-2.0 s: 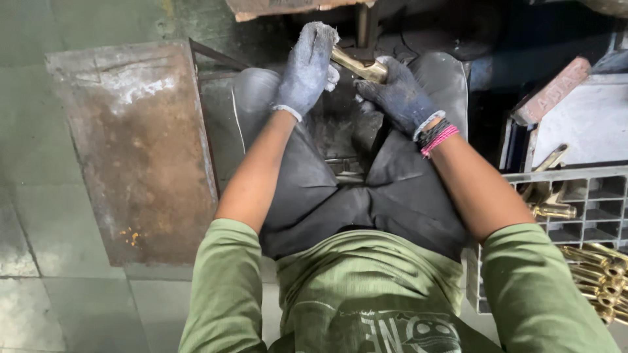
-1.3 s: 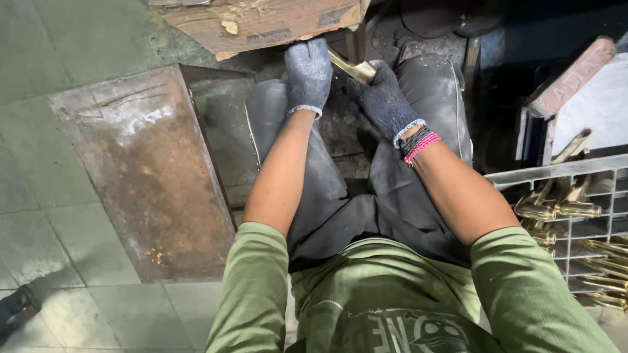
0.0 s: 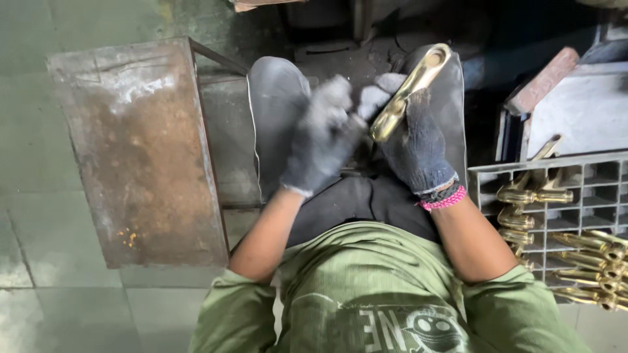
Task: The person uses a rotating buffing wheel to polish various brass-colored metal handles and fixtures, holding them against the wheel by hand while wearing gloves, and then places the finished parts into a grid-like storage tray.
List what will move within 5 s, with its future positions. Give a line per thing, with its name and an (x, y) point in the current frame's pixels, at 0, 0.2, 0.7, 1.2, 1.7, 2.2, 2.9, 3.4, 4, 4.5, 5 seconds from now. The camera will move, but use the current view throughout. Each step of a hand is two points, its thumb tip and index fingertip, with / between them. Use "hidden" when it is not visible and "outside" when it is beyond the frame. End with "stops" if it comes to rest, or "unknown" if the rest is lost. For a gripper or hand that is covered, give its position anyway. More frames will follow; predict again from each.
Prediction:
brass faucet spout: (410, 91) (408, 80) (381, 43) (367, 37) (370, 38) (369, 36) (376, 33) (384, 136) (392, 103) (361, 32) (362, 29)
left hand: (360, 122)/(348, 112) (358, 116)/(363, 91) (365, 71)/(362, 50) (366, 54)/(351, 46) (369, 56)/(363, 40) (369, 59)/(367, 35) (366, 58)/(368, 55) (384, 111)/(397, 76) (383, 96)/(383, 66) (372, 44)/(374, 37) (371, 48)/(370, 37)
right hand: (420, 90)/(379, 79) (413, 94)/(388, 74) (411, 49)/(412, 22) (369, 13)/(371, 12) (374, 6)/(376, 8) (374, 3)/outside outside (356, 169)/(400, 148) (384, 125)/(416, 98) (362, 6)/outside (367, 4)/outside

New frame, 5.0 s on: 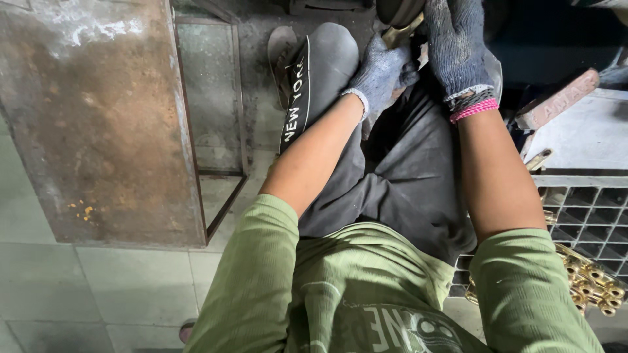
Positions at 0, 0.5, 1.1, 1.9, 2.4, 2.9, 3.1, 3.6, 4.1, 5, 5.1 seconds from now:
brass faucet spout: (412, 25) (416, 24) (453, 171) (424, 45) (411, 35) (417, 33) (427, 39) (450, 185) (466, 163) (418, 33) (416, 32)
left hand: (413, 48)/(414, 35) (416, 47)/(415, 38) (438, 143)/(474, 120) (390, 59)/(388, 12) (396, 41)/(377, 17) (396, 41)/(381, 23) (402, 55)/(397, 47) (465, 153)/(487, 125) (449, 139)/(471, 115) (404, 49)/(395, 35) (403, 50)/(396, 40)
right hand: (434, 2)/outside outside (429, 200)/(474, 181) (465, 57)/(468, 46) (442, 27)/(436, 34) (449, 22)/(446, 29) (455, 27)/(464, 16) (408, 221)/(466, 205) (451, 197)/(502, 180) (443, 18)/(453, 1) (445, 12)/(447, 6)

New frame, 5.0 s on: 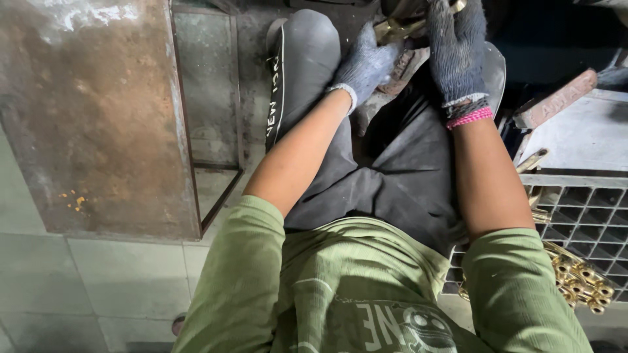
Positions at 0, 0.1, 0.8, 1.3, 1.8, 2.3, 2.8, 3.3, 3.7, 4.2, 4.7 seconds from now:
brass faucet spout: (414, 25) (412, 24) (420, 32) (471, 137) (420, 118) (415, 57) (409, 29) (406, 27) (408, 36) (408, 32) (410, 31)
left hand: (400, 41)/(392, 27) (399, 43)/(392, 33) (410, 53)/(400, 51) (433, 120)/(442, 74) (413, 90)/(419, 62) (375, 23)/(384, 25) (378, 18)/(382, 23) (369, 19)/(370, 19) (374, 18)/(372, 24) (372, 20)/(375, 21) (377, 21)/(379, 26)
right hand: (439, 9)/outside (441, 4)/outside (453, 2)/(439, 14) (484, 160)/(516, 124) (445, 129)/(397, 121) (418, 74)/(438, 51) (402, 39)/(423, 17) (405, 39)/(430, 16) (415, 42)/(435, 24) (427, 32)/(443, 20) (441, 27)/(448, 30)

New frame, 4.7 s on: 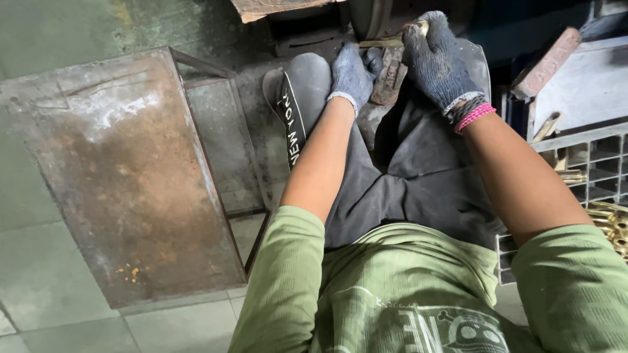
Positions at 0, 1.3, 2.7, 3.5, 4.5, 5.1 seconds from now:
brass faucet spout: (388, 41) (391, 37) (469, 163) (469, 157) (380, 38) (376, 36)
left hand: (358, 41)/(362, 45) (363, 38)/(364, 46) (481, 97)/(493, 90) (470, 93)/(482, 83) (343, 42)/(348, 40) (335, 32)/(346, 40)
right hand: (411, 30)/(419, 31) (410, 18)/(419, 26) (425, 216)/(459, 185) (427, 220)/(453, 184) (413, 34)/(430, 29) (396, 36)/(403, 9)

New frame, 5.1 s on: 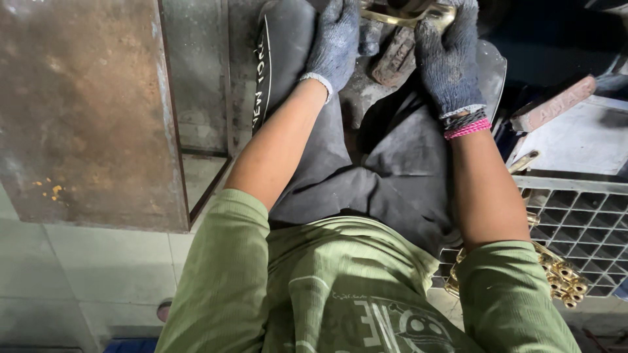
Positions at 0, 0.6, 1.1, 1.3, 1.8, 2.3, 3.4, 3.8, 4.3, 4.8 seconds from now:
brass faucet spout: (402, 19) (412, 18) (423, 17) (411, 21) (419, 26) (415, 21) (423, 23) (416, 30) (441, 165) (480, 190)
left hand: outside/(367, 11) outside/(377, 4) outside (373, 1)/(376, 4) (385, 8)/(389, 5) (380, 0)/outside outside/(394, 2) (378, 12)/(376, 19) (467, 110)/(479, 103) (528, 137)/(527, 132)
right hand: (425, 28)/outside (431, 20)/(448, 7) (441, 34)/outside (426, 26)/(441, 7) (432, 43)/(455, 18) (429, 27)/(455, 8) (449, 24)/(466, 21) (447, 32)/(447, 38) (396, 205)/(450, 169) (431, 244)/(470, 187)

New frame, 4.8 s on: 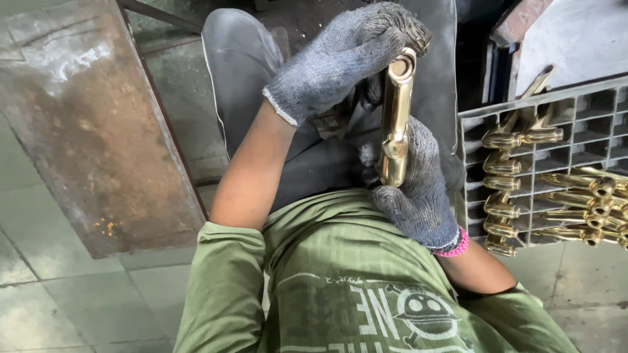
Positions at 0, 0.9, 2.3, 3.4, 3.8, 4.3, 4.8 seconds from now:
brass faucet spout: (397, 118) (529, 125) (545, 162) stops
brass faucet spout: hidden hidden (560, 175) (369, 92) outside outside outside
left hand: (402, 44)/(420, 40) (330, 49)/(335, 55) (315, 48)/(325, 55) (394, 157)/(374, 106) outside outside outside
right hand: (374, 189)/(402, 120) (547, 143)/(520, 136) (568, 163)/(568, 158) (357, 76)/(358, 36) (309, 21)/(307, 15) (315, 15)/(315, 5) (308, 17)/(313, 12)

